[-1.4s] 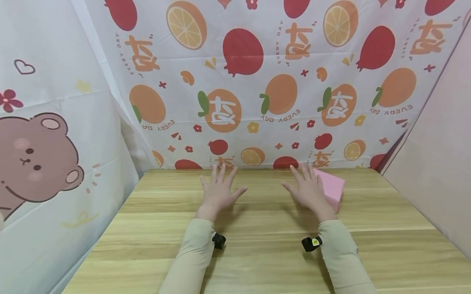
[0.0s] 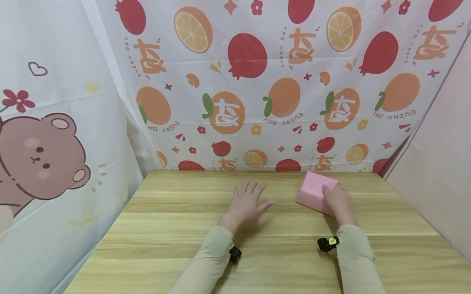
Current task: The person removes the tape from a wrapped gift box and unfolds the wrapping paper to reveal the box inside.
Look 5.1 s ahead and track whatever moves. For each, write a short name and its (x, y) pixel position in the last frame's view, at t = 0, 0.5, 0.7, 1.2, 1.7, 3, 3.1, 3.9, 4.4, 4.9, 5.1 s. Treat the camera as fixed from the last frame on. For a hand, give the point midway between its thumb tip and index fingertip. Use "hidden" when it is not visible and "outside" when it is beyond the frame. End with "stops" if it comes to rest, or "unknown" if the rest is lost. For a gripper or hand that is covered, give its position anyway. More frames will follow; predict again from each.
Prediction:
gift box wrapped in pink paper: (318, 193) (297, 193) (290, 193) (276, 196) (267, 198) (267, 199) (267, 199) (266, 191) (266, 187) stops
pink wrapping paper: (318, 193) (297, 193) (290, 193) (276, 196) (267, 198) (267, 199) (267, 199) (266, 191) (266, 187) stops
left hand: (257, 193) (257, 193) (255, 193) (253, 194) (245, 189) (238, 191) (239, 191) (237, 182) (236, 180) (234, 185) (235, 184)
right hand: (322, 186) (299, 184) (292, 184) (276, 186) (267, 187) (269, 189) (269, 189) (271, 181) (272, 180) (276, 181) (277, 181)

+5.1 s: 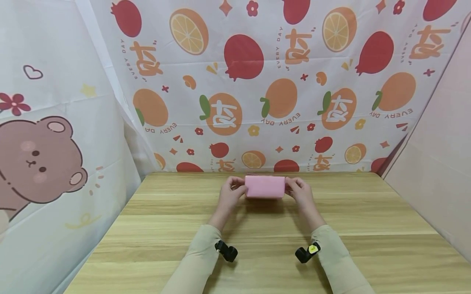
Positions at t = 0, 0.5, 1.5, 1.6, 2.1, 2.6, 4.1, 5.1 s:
gift box wrapped in pink paper: (265, 187) (265, 193) (263, 200) stops
pink wrapping paper: (265, 187) (265, 193) (263, 200) stops
left hand: (233, 185) (233, 184) (234, 194) (234, 194) (236, 196) (237, 194) stops
right hand: (274, 181) (273, 186) (269, 198) (270, 198) (270, 191) (271, 192) (276, 196) (283, 193)

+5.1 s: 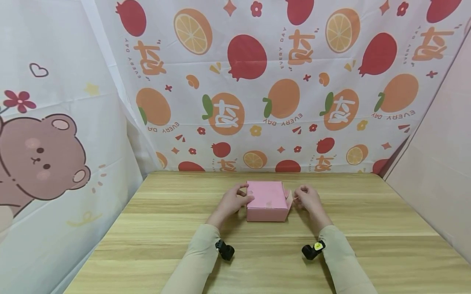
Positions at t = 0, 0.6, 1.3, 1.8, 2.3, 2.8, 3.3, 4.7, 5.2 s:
right hand: (285, 193) (284, 188) (284, 186) (283, 187) (279, 188) (272, 189) (268, 188) (267, 193) (272, 194)

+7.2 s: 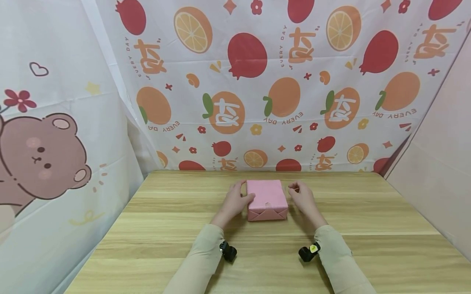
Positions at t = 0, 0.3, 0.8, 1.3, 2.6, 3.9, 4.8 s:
right hand: (278, 189) (277, 188) (273, 187) (271, 185) (270, 186) (266, 190) (274, 193)

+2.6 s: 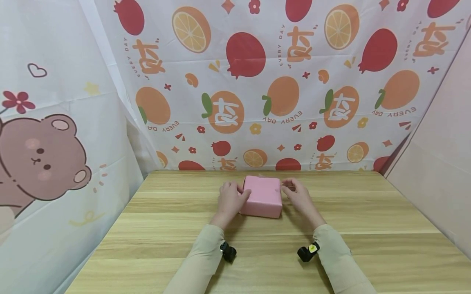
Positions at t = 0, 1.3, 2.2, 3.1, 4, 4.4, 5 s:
left hand: (234, 193) (235, 194) (235, 194) (235, 195) (235, 194) (235, 189) (238, 181)
right hand: (269, 185) (265, 189) (273, 192) (283, 194) (288, 191) (278, 184) (261, 180)

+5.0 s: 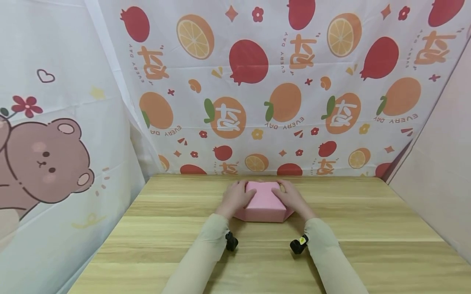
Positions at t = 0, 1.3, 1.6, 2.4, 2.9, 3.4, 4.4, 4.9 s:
pink wrapping paper: (263, 201) (265, 200) (265, 199) (265, 213) (265, 223) (270, 227) (265, 236) (265, 234)
left hand: (239, 186) (242, 178) (243, 174) (244, 199) (245, 215) (250, 229) (245, 270) (245, 262)
right hand: (263, 185) (263, 180) (264, 178) (272, 201) (272, 218) (276, 232) (265, 267) (261, 266)

